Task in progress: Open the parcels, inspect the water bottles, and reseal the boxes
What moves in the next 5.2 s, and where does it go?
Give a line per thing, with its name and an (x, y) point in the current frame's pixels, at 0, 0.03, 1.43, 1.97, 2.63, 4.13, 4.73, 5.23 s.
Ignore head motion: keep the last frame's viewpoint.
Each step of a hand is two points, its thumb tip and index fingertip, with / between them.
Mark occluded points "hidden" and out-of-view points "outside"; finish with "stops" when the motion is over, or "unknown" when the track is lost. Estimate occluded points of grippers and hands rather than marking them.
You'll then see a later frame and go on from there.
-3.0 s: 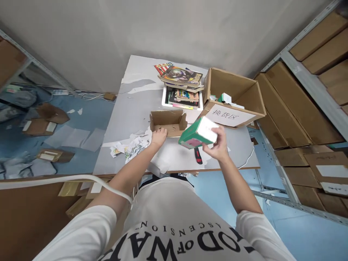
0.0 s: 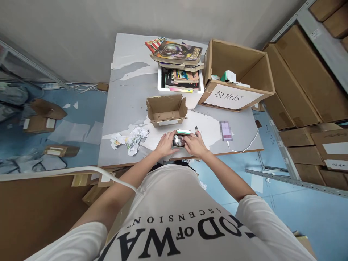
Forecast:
green and white product box: (180, 138) (179, 139) (175, 132) stops
light blue water bottle: (178, 141) (178, 140) (194, 127) (198, 134) (200, 128) (186, 127) (184, 125) (200, 115)
left hand: (179, 150)/(176, 132) (179, 149)/(176, 133) (175, 151)/(180, 138) (187, 153)/(189, 144) (199, 150)/(190, 143) (170, 142)/(182, 141) (166, 135)/(184, 141) (175, 143)/(165, 128)
right hand: (185, 145)/(183, 142) (183, 144)/(182, 141) (216, 103)/(206, 98) (219, 109)/(202, 107) (213, 107)/(205, 103) (215, 102)/(200, 102) (195, 108)/(199, 102) (216, 105)/(221, 98)

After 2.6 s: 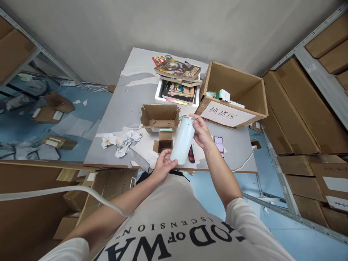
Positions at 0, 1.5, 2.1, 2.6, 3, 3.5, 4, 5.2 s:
light blue water bottle: (183, 140) (169, 136) (168, 134) (184, 127) (170, 140) (162, 148) hidden hidden
left hand: (178, 161)/(172, 153) (151, 149)/(164, 150) (149, 142)/(167, 150) (159, 151)/(154, 135) (165, 155)/(161, 137) (164, 157)/(161, 140) (163, 159)/(158, 141) (162, 156)/(160, 144)
right hand: (194, 121)/(191, 117) (194, 116)/(184, 115) (176, 119)/(183, 114) (197, 119)/(205, 113) (175, 143)/(180, 132) (158, 151)/(162, 140) (155, 156)/(163, 146) (165, 150)/(165, 146)

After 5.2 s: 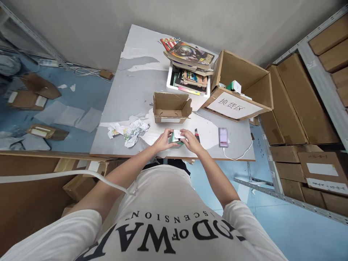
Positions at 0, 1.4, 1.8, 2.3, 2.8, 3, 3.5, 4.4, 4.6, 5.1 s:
open brown cardboard shipping box: (172, 107) (172, 107) (172, 107) (172, 107) (172, 107) (171, 107) (176, 133) (178, 136) stops
green and white product box: (176, 137) (306, 77) (275, 89) (251, 97) (255, 95) stops
left hand: (177, 145)/(174, 133) (169, 146)/(165, 137) (163, 154)/(159, 149) (164, 160)/(160, 156) (160, 127)/(153, 119) (161, 124)/(157, 116) (163, 140)/(160, 133) (164, 137)/(158, 130) (163, 137)/(158, 132) (167, 132)/(162, 131)
right hand: (182, 139)/(180, 136) (300, 87)/(317, 82) (277, 91)/(286, 89) (250, 101)/(252, 99) (207, 119)/(208, 111) (183, 126)/(185, 119) (190, 140)/(190, 134) (195, 140)/(194, 141) (194, 139)/(193, 140) (193, 135)/(193, 138)

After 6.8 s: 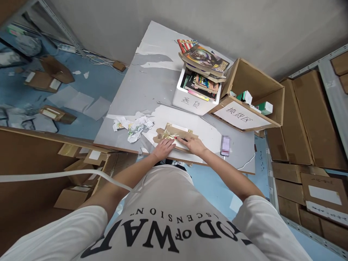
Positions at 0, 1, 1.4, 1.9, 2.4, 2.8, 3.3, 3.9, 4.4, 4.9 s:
open brown cardboard shipping box: (177, 138) (178, 139) (178, 139) (178, 141) (178, 141) (178, 141) (181, 145) (185, 151) (210, 199) (196, 194)
red and black utility knife: (181, 140) (213, 150) (204, 145) (201, 147) stops
crumpled packing paper: (133, 127) (133, 127) (133, 127) (133, 127) (135, 127) (125, 124) (147, 127) (162, 134) (176, 159) (186, 179)
left hand: (171, 150)/(176, 146) (170, 148)/(176, 147) (171, 152)/(176, 147) (165, 147)/(164, 138) (142, 131)/(130, 122) (128, 124)/(123, 120) (149, 129)/(149, 122) (170, 138)/(167, 134) unknown
right hand: (187, 144)/(177, 138) (224, 160)/(212, 149) (204, 153)/(207, 147) (200, 151)/(206, 146) (197, 153)/(203, 147) (198, 151)/(202, 147) unknown

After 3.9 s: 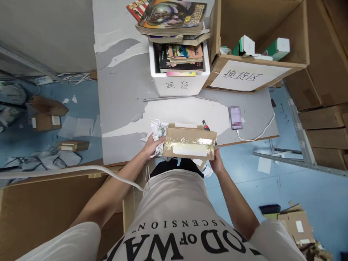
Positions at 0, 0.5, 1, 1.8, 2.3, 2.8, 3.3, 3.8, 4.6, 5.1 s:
open brown cardboard shipping box: (190, 143) (233, 180) (218, 176) hidden hidden hidden hidden hidden hidden hidden
crumpled packing paper: (158, 136) (184, 153) (202, 165) hidden hidden hidden hidden hidden hidden hidden
right hand: (219, 147)/(205, 143) (247, 196)/(242, 189) (228, 186)/(226, 183) (199, 147)/(197, 141) (159, 145)/(155, 142) (94, 189)/(91, 188) (117, 176)/(115, 174) (123, 165)/(119, 161) (122, 166)/(115, 159) (120, 165)/(117, 158)

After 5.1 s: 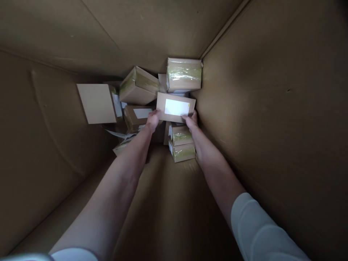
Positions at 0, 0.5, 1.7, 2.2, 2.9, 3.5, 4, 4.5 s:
sealed brown parcel with white label: (176, 108) (172, 112) hidden hidden outside outside outside outside
left hand: (161, 110)/(160, 110) (152, 121)/(147, 120) unknown

